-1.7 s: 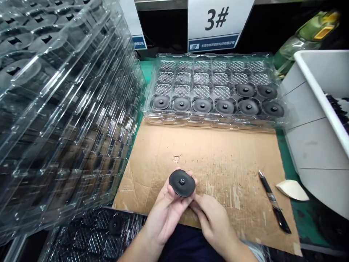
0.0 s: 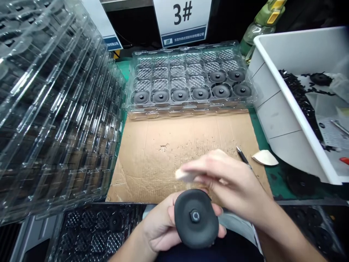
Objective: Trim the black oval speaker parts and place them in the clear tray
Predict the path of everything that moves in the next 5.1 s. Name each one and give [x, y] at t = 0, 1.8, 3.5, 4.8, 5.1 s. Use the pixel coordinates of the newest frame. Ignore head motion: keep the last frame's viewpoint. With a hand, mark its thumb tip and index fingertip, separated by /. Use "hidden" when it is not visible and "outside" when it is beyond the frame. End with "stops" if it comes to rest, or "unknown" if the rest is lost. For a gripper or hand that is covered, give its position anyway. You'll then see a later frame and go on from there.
black oval speaker part: [196, 218] hidden [168, 186] [182, 207] [174, 202]
white wedge sponge: [185, 175] [173, 180] [196, 173] hidden hidden
right hand: [200, 179]/[182, 180] [190, 208]/[172, 194] [201, 176]/[188, 172] [196, 192]/[172, 192] [198, 186]/[189, 182]

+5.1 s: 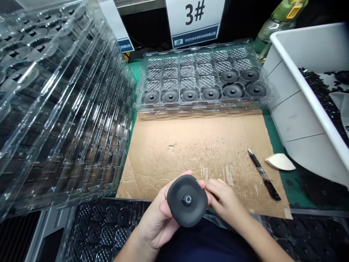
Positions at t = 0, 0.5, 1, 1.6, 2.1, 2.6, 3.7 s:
black oval speaker part: [187, 200] [192, 204] [186, 193] [189, 194] [191, 195] [197, 207] [195, 201]
white wedge sponge: hidden [188, 190] [201, 189] [172, 188] [211, 203] hidden [200, 159]
left hand: [170, 207]/[191, 175] [185, 205]/[201, 184] [181, 220]/[190, 171] unknown
right hand: [207, 186]/[197, 183] [206, 193]/[183, 195] [223, 203]/[199, 190] [212, 212]/[191, 188] [226, 207]/[202, 193] [213, 193]/[184, 195] [217, 202]/[208, 186]

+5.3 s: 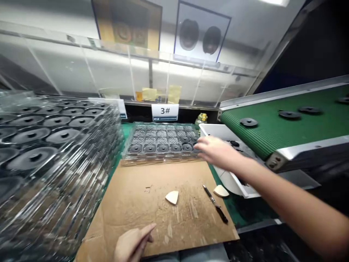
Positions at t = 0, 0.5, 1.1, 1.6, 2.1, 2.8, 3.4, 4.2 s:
black oval speaker part: [249, 122] [226, 123] [163, 198] [176, 203] [183, 206] [162, 219] [145, 201] [168, 194]
white wedge sponge: [172, 197] [172, 197] [172, 197] [172, 197] [172, 197] [172, 197] [169, 202] [190, 219]
left hand: [146, 239]/[155, 226] [155, 209]/[159, 208] [160, 190]/[175, 186] [168, 193]/[183, 189] [176, 195]/[193, 192] [158, 206]/[177, 222] [144, 206]/[148, 199] [163, 203]/[166, 191]
right hand: [201, 153]/[195, 150] [227, 128]/[225, 118] [173, 225]/[186, 188] [178, 229]/[184, 198] [184, 228]/[189, 201] [169, 237]/[162, 210] [167, 202]/[164, 201] [190, 213]/[185, 212]

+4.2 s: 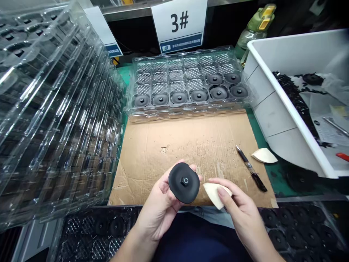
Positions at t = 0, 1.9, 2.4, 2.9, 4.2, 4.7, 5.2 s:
black oval speaker part: [184, 183] [186, 203] [186, 204] [185, 204] [184, 213] [169, 212] [180, 221]
white wedge sponge: [216, 194] [201, 167] [166, 226] [160, 239] [185, 195] [188, 198] [190, 200]
left hand: [175, 193]/[183, 164] [171, 208]/[190, 177] unknown
right hand: [217, 189]/[209, 184] [203, 169]/[193, 160] [199, 248]/[162, 232] [184, 248]/[160, 234] [209, 207]/[187, 203] [198, 191]/[190, 185] [194, 201]/[176, 203]

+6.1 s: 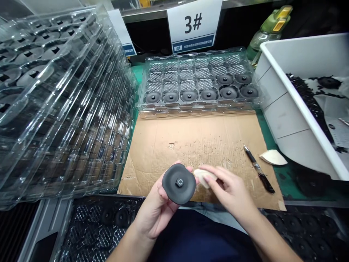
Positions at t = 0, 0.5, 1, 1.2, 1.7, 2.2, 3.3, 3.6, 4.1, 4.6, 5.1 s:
black oval speaker part: [179, 183] [178, 184] [196, 182] [195, 182] [204, 187] [202, 191] [195, 190] [192, 189] [189, 194] [192, 204] [187, 196]
white wedge sponge: [203, 177] [174, 168] [198, 160] [200, 163] [203, 169] [196, 174] [180, 186] [199, 171] [218, 168] [217, 170] [215, 173]
left hand: [165, 189]/[180, 165] [190, 185]/[191, 164] [188, 185]/[199, 166] [184, 185]/[197, 165] [200, 184]/[207, 177] [204, 187]/[210, 174] unknown
right hand: [203, 177]/[195, 170] [194, 187]/[175, 175] [216, 163]/[195, 160] [209, 178]/[198, 176] [214, 168]/[193, 169] [211, 175]/[188, 176] [203, 195]/[182, 183] [216, 171]/[192, 174] [219, 170]/[211, 158] [204, 191]/[177, 195] [214, 174]/[205, 164]

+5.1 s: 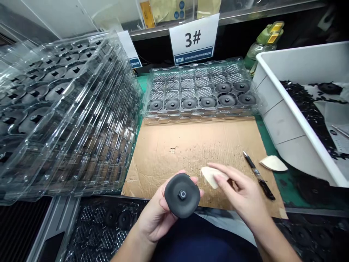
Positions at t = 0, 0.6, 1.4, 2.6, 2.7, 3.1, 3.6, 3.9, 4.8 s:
black oval speaker part: [182, 195] [210, 211] [219, 236] [170, 186] [169, 188] [164, 201] [182, 208] [198, 205] [222, 220]
white wedge sponge: [213, 176] [209, 229] [205, 213] [192, 169] stops
left hand: [171, 203]/[185, 175] [220, 219]/[211, 181] [235, 234]/[235, 219] [183, 203]/[143, 164] [182, 207]/[144, 161] [173, 222]/[158, 161] [190, 239]/[170, 164] [206, 237]/[180, 164] outside/[208, 167]
right hand: [211, 177]/[202, 168] [221, 233]/[201, 227] [256, 245]/[209, 228] [199, 182]/[192, 174] [191, 185]/[182, 177] [169, 208]/[162, 199] [188, 218]/[186, 210] [207, 218]/[207, 209] [231, 235]/[235, 227]

